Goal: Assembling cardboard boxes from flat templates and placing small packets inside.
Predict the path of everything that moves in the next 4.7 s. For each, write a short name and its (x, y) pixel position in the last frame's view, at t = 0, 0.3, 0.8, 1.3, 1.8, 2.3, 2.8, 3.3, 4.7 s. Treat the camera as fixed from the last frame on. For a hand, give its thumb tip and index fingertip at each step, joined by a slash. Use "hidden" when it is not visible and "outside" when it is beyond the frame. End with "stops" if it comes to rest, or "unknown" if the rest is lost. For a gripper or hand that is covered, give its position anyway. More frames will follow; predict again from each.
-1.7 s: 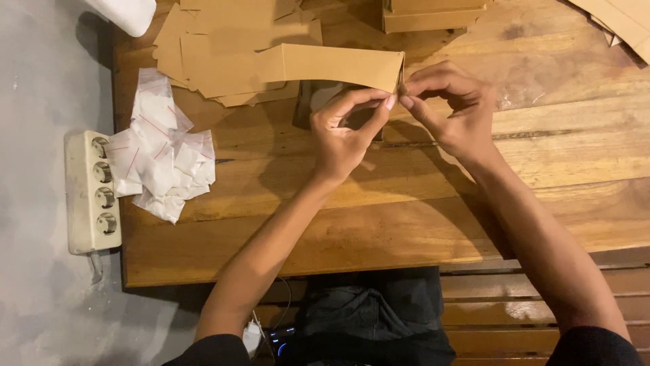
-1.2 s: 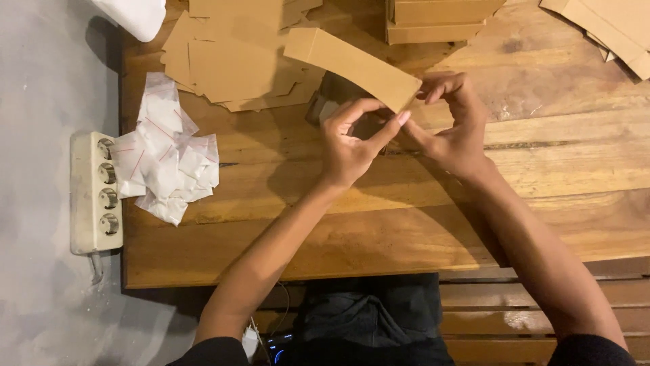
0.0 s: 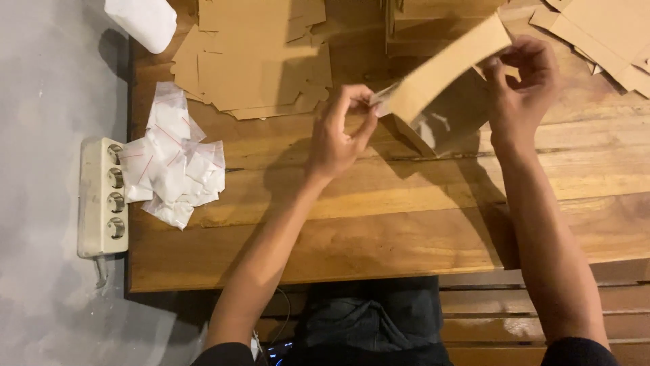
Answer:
brown cardboard clamshell box: (445, 94) (442, 88) (452, 80) (447, 88) (444, 85) (444, 85) (443, 94) (441, 102) (378, 112)
left hand: (379, 108)/(372, 97) (381, 105)/(376, 104) (385, 107)/(380, 107) (395, 113)/(390, 108) (390, 111)/(389, 107) (388, 110)/(388, 106) (388, 114)/(389, 109) (388, 118)/(385, 108) (334, 78)/(334, 82)
right hand: (493, 55)/(507, 48) (454, 95)/(451, 102) (417, 107)/(425, 107) (406, 111)/(411, 114) (403, 114)/(410, 114) (402, 116)/(409, 113) (399, 118)/(407, 116) (405, 120)/(399, 117) (416, 106)/(437, 62)

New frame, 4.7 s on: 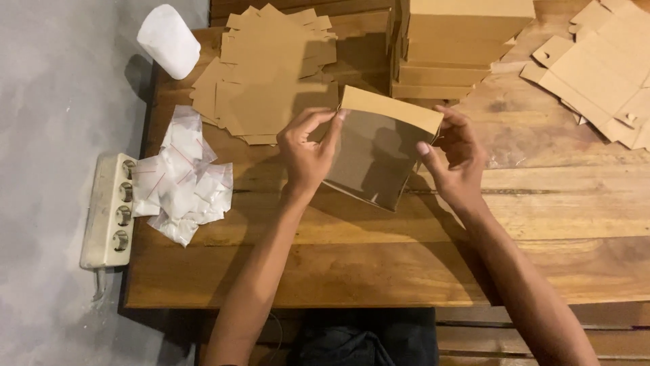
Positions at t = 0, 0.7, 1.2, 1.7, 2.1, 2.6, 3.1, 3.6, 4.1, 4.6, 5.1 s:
brown cardboard clamshell box: (382, 147) (388, 157) (385, 148) (382, 153) (372, 159) (376, 169) (374, 165) (369, 169) (364, 177) stops
small clear packet of white powder: (212, 188) (212, 188) (212, 188) (212, 188) (212, 188) (212, 188) (211, 192) (210, 197) (240, 216) (277, 163) (347, 167)
left hand: (343, 115)/(343, 119) (348, 118)/(347, 116) (348, 116)/(345, 114) (340, 115)/(339, 116) (332, 118)/(327, 117) (356, 130)/(331, 109) (241, 170)/(229, 162) (218, 211)/(212, 200) (249, 225)/(234, 205) (267, 165)/(270, 145) (340, 181)/(345, 159)
right hand: (417, 145)/(437, 107) (418, 141)/(430, 122) (418, 139)/(431, 119) (412, 145)/(427, 123) (404, 152)/(416, 120) (424, 127)/(418, 132) (419, 127)/(413, 132) (415, 133)/(399, 132) (411, 138)/(403, 146) (409, 137)/(401, 132) (411, 135)/(403, 134)

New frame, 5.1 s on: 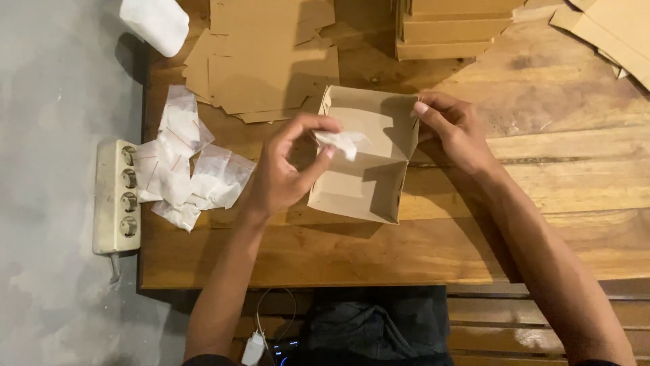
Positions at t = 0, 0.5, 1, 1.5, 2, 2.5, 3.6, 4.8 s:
brown cardboard clamshell box: (366, 155) (365, 155) (366, 156) (366, 154) (370, 120) (376, 92) (353, 111) (418, 99)
small clear packet of white powder: (342, 142) (340, 198) (347, 200) (344, 177) (339, 149) (339, 149) hidden hidden
left hand: (335, 158)/(339, 134) (336, 194)/(341, 187) (338, 211)/(341, 210) (351, 185)/(350, 179) (372, 213)/(312, 148) (373, 170)/(311, 110) (363, 165)/(329, 112) (374, 182)/(385, 126)
right hand: (415, 102)/(407, 101) (414, 103)/(407, 104) (411, 105)/(402, 108) (409, 104)/(400, 105) (428, 94)/(427, 89) (427, 103)/(458, 53) (373, 164)/(369, 126) (410, 140)/(407, 107)

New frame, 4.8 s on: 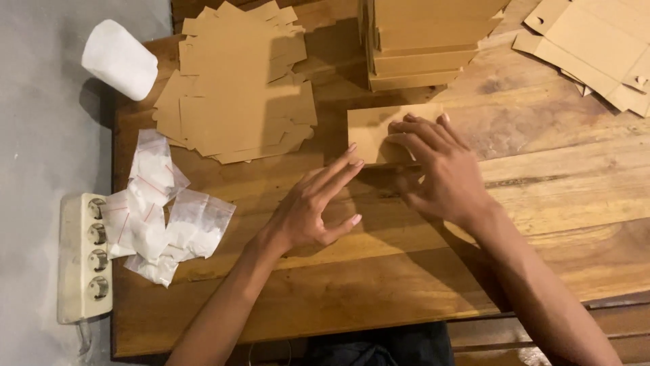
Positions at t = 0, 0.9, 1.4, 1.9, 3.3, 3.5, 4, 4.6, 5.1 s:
brown cardboard clamshell box: (396, 134) (435, 105) stops
flat die-cut cardboard box template: (244, 86) (244, 86) (249, 94) (249, 98) (319, 168) (332, 204) (331, 225) (321, 242) (315, 253)
left hand: (360, 221)/(366, 165) (291, 153)/(278, 130) (290, 162)/(279, 139) (273, 146)/(272, 140) (200, 139)/(202, 132) (218, 144)/(204, 122) (376, 249)/(364, 189) (382, 301)/(386, 212) (390, 293)/(382, 204)
right hand: (392, 174)/(386, 142) (430, 142)/(424, 106) (437, 140)/(426, 107) (436, 140)/(427, 105) (399, 163)/(397, 162) (388, 183)/(395, 191) (386, 170)/(381, 177) (398, 253)/(390, 218) (396, 273)/(419, 228)

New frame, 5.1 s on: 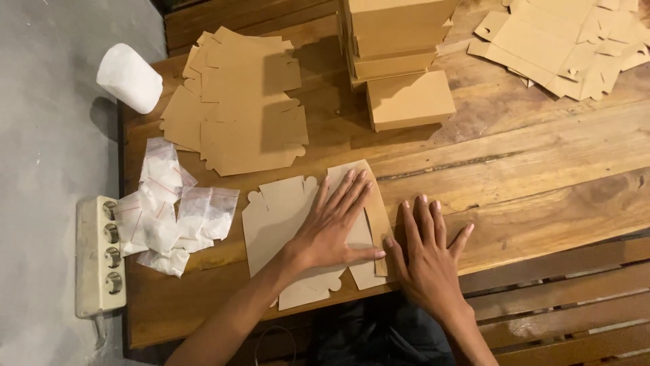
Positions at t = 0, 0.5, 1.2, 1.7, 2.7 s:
left hand: (385, 258)/(372, 182) (385, 263)/(366, 185) (373, 227)/(362, 209) stops
right hand: (388, 241)/(404, 201) (370, 187)/(405, 158) (392, 250)/(410, 209) (378, 208)/(412, 176) (393, 251)/(415, 209)

